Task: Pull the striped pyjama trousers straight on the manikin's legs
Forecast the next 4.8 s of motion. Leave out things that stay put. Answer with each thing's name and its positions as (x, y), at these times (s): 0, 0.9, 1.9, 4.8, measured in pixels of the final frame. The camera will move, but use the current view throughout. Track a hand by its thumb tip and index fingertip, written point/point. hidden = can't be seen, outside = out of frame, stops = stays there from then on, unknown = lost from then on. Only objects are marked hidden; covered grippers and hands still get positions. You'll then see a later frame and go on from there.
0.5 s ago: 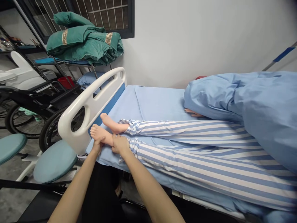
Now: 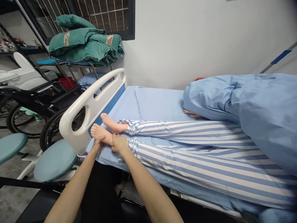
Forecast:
blue and white striped pyjama trousers: (204, 159) (204, 159) (204, 159) (192, 156)
left hand: (105, 135)/(105, 131) (105, 136)/(105, 132) (116, 148)/(116, 147) (93, 192)/(95, 194)
right hand: (113, 147)/(114, 136) (113, 147)/(114, 136) (105, 135)/(109, 127) (118, 148)/(123, 141)

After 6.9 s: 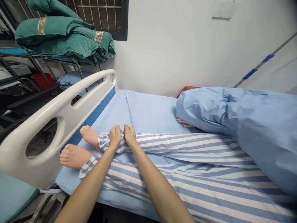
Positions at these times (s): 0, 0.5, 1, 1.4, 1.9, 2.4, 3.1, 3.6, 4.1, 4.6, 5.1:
blue and white striped pyjama trousers: (186, 170) (190, 177) (187, 174) (188, 175) (196, 176) (197, 176) (201, 176) (193, 173) (182, 168) (174, 170) (177, 169)
left hand: (118, 128)/(121, 132) (135, 128)/(137, 133) (153, 128)/(152, 134) (174, 127)/(173, 133) (189, 125)/(190, 131) (204, 128)/(203, 134) (211, 125)/(212, 131) (198, 126)/(198, 132) (122, 125)/(123, 131) (120, 131)/(120, 133) (122, 128)/(123, 133)
right hand: (125, 126)/(125, 134) (143, 124)/(143, 132) (166, 123)/(169, 131) (185, 126)/(185, 134) (206, 127)/(205, 135) (215, 127)/(212, 134) (220, 127)/(220, 135) (216, 126)/(217, 132) (207, 129)/(205, 133) (123, 128)/(126, 135) (128, 126)/(129, 134)

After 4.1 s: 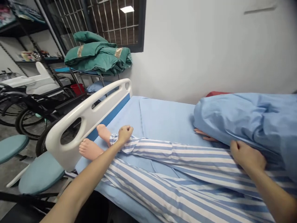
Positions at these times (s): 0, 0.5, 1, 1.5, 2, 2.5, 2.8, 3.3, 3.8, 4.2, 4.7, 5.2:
blue and white striped pyjama trousers: (190, 183) (178, 182) (181, 181) (189, 184) (201, 192) (197, 192) (187, 185) (200, 190) (202, 190) (210, 196) (210, 189) (189, 181)
left hand: (130, 128)/(130, 133) (128, 134)/(128, 135) (130, 131)/(131, 136) (132, 132)/(132, 136) (141, 128)/(142, 134) (163, 132)/(162, 139) (178, 133)/(178, 141) (194, 133)/(192, 141) (208, 138)/(207, 146) (220, 142)/(219, 149) (227, 144)/(226, 149) (152, 129)/(150, 135)
right hand: (232, 144)/(230, 149) (129, 131)/(132, 138) (135, 130)/(135, 137) (140, 129)/(142, 136) (153, 130)/(156, 138) (174, 133)/(177, 142) (187, 131)/(187, 140) (205, 134)/(203, 142) (220, 139)/(219, 147) (233, 138)/(227, 145) (250, 139)/(245, 148) (233, 141)/(232, 149)

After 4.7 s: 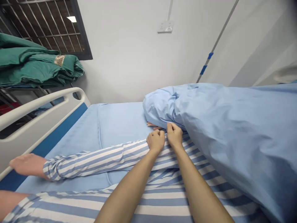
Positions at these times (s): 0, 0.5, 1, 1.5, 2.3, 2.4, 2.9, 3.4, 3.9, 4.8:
blue and white striped pyjama trousers: (153, 180) (142, 180) (136, 184) (133, 184) (143, 187) (142, 188) (152, 188) (147, 190) (136, 197) (125, 209)
left hand: (159, 132)/(161, 136) (95, 141)/(93, 148) (74, 152)/(76, 156) (102, 142)/(103, 149) (131, 135)/(130, 141) (133, 134)/(133, 140) (154, 132)/(153, 139) (149, 141)/(145, 148) (48, 185)/(37, 200) (57, 191)/(54, 205)
right hand: (167, 124)/(168, 132) (163, 128)/(164, 135) (91, 148)/(93, 155) (104, 142)/(108, 149) (144, 129)/(146, 137) (145, 129)/(147, 137) (159, 123)/(157, 131) (162, 125)/(161, 132) (153, 135)/(153, 137) (46, 197)/(47, 214)

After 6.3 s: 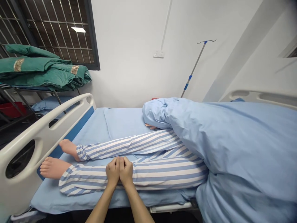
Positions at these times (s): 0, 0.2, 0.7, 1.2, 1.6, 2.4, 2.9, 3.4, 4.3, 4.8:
left hand: (120, 158)/(120, 165) (120, 158)/(119, 167) (121, 159)/(121, 167) (133, 158)/(132, 167) (147, 159)/(146, 169) (170, 158)/(172, 167) (187, 168)/(188, 173) (108, 153)/(103, 161) (93, 158)/(93, 164) (98, 156)/(101, 160)
right hand: (121, 157)/(121, 166) (125, 158)/(126, 167) (128, 162)/(128, 168) (143, 158)/(145, 167) (157, 162)/(160, 171) (186, 159)/(191, 169) (198, 157)/(200, 167) (191, 159)/(195, 168) (92, 159)/(94, 167) (99, 155)/(99, 163)

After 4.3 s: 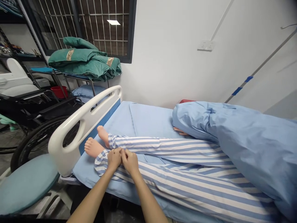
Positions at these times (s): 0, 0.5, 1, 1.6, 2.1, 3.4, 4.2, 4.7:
blue and white striped pyjama trousers: (176, 167) (175, 169) (181, 170) (180, 172) (179, 170) (171, 170) (177, 172) (175, 169)
left hand: (122, 148)/(121, 154) (127, 148)/(128, 153) (136, 151)/(137, 157) (148, 155)/(147, 164) (165, 164)/(163, 173) (239, 192)/(238, 198) (125, 148)/(121, 153) (119, 146)/(117, 151)
right hand: (123, 150)/(124, 158) (131, 148)/(130, 156) (142, 152)/(141, 160) (156, 157)/(155, 166) (175, 165)/(176, 174) (265, 190)/(261, 202) (253, 187)/(254, 199) (191, 161)/(194, 173)

